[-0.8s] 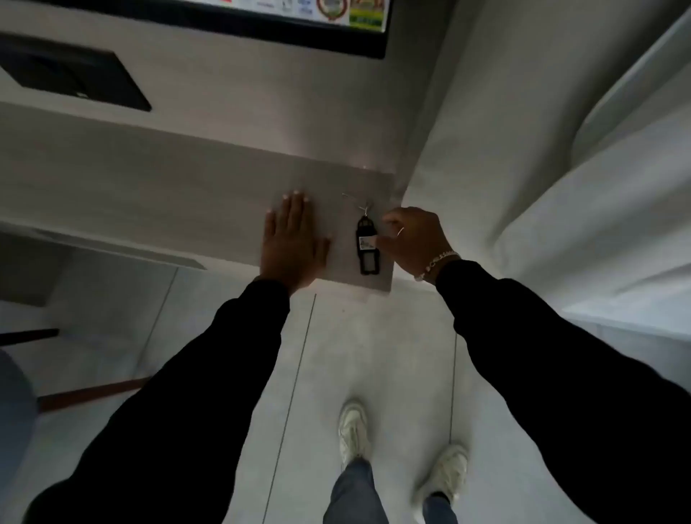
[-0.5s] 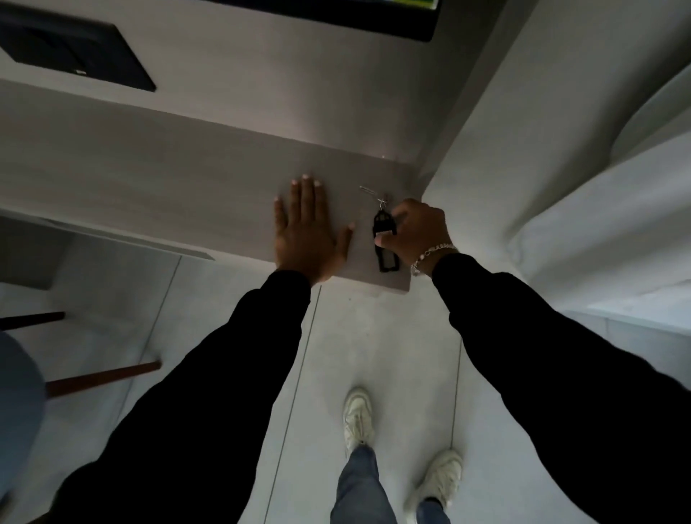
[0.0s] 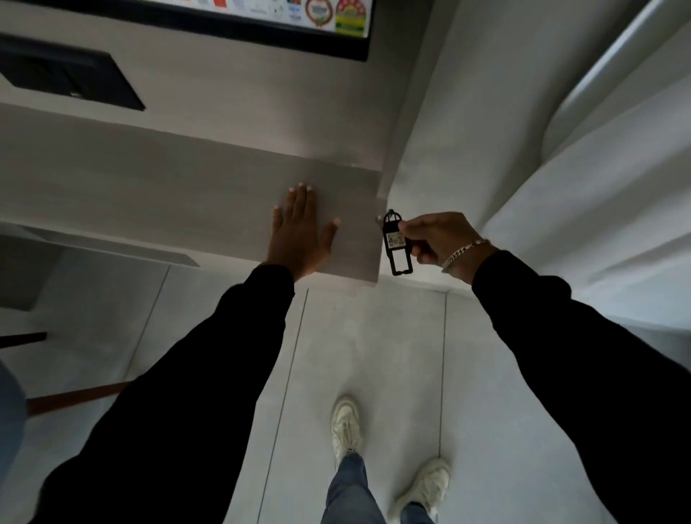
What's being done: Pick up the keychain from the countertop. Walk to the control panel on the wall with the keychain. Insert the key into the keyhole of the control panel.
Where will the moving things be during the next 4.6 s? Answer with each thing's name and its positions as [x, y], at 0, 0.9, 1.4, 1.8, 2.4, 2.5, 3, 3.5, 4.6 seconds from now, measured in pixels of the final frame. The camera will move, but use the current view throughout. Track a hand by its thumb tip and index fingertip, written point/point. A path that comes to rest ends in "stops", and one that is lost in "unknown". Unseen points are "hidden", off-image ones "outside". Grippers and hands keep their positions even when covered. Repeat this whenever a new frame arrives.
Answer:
black keychain tag with silver key: [396, 241] outside outside outside outside outside outside hidden hidden
left hand: [332, 220]/[306, 189] outside outside outside outside outside unknown
right hand: [398, 229]/[400, 234] outside outside outside outside outside unknown

